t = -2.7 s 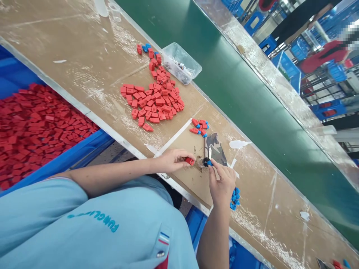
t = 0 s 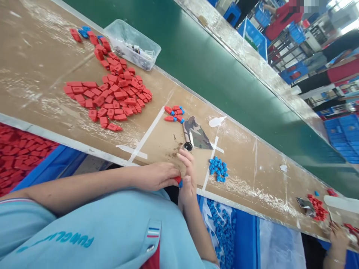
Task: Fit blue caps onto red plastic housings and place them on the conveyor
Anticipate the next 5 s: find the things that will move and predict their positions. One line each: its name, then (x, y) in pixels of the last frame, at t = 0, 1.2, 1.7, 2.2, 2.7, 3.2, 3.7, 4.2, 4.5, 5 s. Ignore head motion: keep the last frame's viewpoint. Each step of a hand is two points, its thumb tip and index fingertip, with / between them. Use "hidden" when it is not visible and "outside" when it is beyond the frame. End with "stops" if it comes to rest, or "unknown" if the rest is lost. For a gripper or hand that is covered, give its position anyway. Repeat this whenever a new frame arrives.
red plastic housing: (178, 180) (163, 123) stops
blue plastic cap: (181, 184) (168, 125) stops
red plastic housing: hidden (133, 137) (147, 142) (166, 151) (168, 151) (168, 152) (167, 155) (169, 159) (170, 171) (174, 180)
blue plastic cap: hidden (211, 168) (201, 161) (191, 148) (191, 147) (183, 154) (173, 156) (175, 162) (174, 174) (171, 153)
left hand: (179, 179)/(175, 181) (138, 141)/(142, 139) (150, 146)/(156, 145) (167, 156)/(174, 153) (170, 156)/(172, 152) (171, 156)/(174, 154) (170, 158)/(174, 156) (171, 162)/(175, 161) (173, 173)/(171, 175) (179, 182)/(176, 187)
right hand: (190, 176)/(179, 158) (211, 170)/(215, 168) (201, 162)/(205, 158) (195, 151)/(194, 147) (193, 149)/(193, 145) (185, 157)/(187, 152) (175, 160)/(176, 156) (177, 165)/(177, 160) (177, 172)/(174, 164) (183, 178)/(174, 157)

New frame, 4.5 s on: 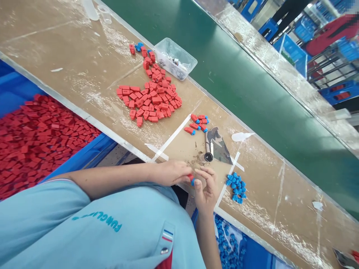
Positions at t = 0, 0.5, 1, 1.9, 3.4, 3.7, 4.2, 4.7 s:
red plastic housing: (190, 177) (194, 188) (190, 135) stops
blue plastic cap: (193, 182) (192, 159) (191, 142) stops
red plastic housing: hidden hidden hidden (173, 140) (188, 155) (189, 157) (188, 160) (186, 166)
blue plastic cap: hidden hidden hidden (225, 179) (211, 158) (202, 162) (193, 163) (191, 169)
left hand: (191, 180)/(188, 181) (196, 191)/(191, 194) (188, 139)/(191, 133) (172, 142)/(176, 138) (190, 159)/(194, 155) (189, 161)/(193, 159) (189, 164)/(193, 162) (188, 168)/(190, 169)
right hand: (195, 180)/(193, 171) (204, 189)/(196, 165) unknown

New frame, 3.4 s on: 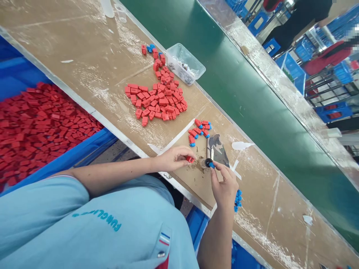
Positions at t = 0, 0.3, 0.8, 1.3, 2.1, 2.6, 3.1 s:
red plastic housing: (190, 159) (191, 161) (189, 164) (187, 170) (187, 177) (190, 186) hidden
blue plastic cap: (211, 164) (203, 167) (194, 168) (191, 174) (191, 180) hidden hidden
left hand: (191, 164)/(196, 160) (190, 165)/(194, 163) (191, 168)/(193, 166) (188, 173)/(190, 173) (190, 182)/(184, 183) (192, 190)/(190, 190) (192, 202)/(196, 201)
right hand: (214, 168)/(212, 163) (205, 171)/(206, 166) (196, 172)/(196, 167) (193, 176)/(192, 172) (190, 184)/(191, 179) (192, 190)/(191, 173) (188, 190)/(183, 171)

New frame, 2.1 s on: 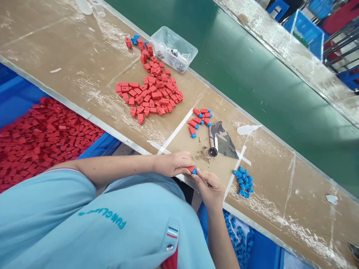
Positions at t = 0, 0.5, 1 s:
red plastic housing: (190, 169) (193, 178) hidden
left hand: (192, 174)/(188, 175) (196, 181)/(195, 181) (196, 193)/(203, 192)
right hand: (194, 175)/(195, 170) (196, 181)/(193, 165) (191, 182)/(184, 164)

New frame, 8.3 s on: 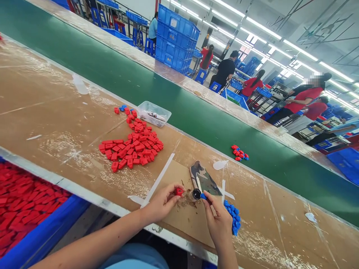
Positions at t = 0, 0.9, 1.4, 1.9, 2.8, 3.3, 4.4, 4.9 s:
red plastic housing: (179, 191) (181, 199) (182, 197) (182, 199) (182, 205) (182, 209) (188, 166) (186, 161)
blue plastic cap: (204, 197) (199, 195) (201, 199) (203, 196) (187, 205) (187, 213) (191, 168) (189, 165)
left hand: (181, 197)/(184, 191) (181, 203)/(184, 201) (182, 203)/(186, 195) (183, 204)/(185, 198) (181, 208)/(185, 205) (183, 213)/(185, 212) (184, 168)/(186, 167) (157, 154)/(156, 151)
right hand: (205, 201)/(202, 194) (201, 197)/(197, 191) (202, 203)/(202, 197) (205, 200)/(204, 194) (188, 209)/(186, 204) (188, 216)/(186, 212) (218, 212)/(219, 208) unknown

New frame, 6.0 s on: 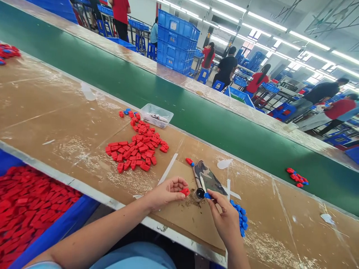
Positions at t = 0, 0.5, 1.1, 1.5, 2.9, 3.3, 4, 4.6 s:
red plastic housing: (185, 192) (185, 195) (183, 191) (186, 196) (185, 206) (186, 212) (185, 222) (187, 165)
blue plastic cap: (208, 196) (201, 194) (208, 194) (205, 195) (190, 208) (191, 215) (191, 225) (190, 168)
left hand: (189, 199)/(185, 188) (189, 202)/(186, 194) (188, 198)/(186, 190) (190, 205)/(188, 196) (187, 208)/(189, 209) (187, 216)/(185, 218) (187, 226)/(182, 232) (186, 167)/(184, 167)
right hand: (209, 199)/(205, 192) (205, 196)/(198, 189) (209, 197)/(206, 190) (206, 199)/(204, 192) (192, 213)/(189, 207) (193, 219)/(192, 210) (189, 228)/(186, 227) (232, 215)/(232, 215)

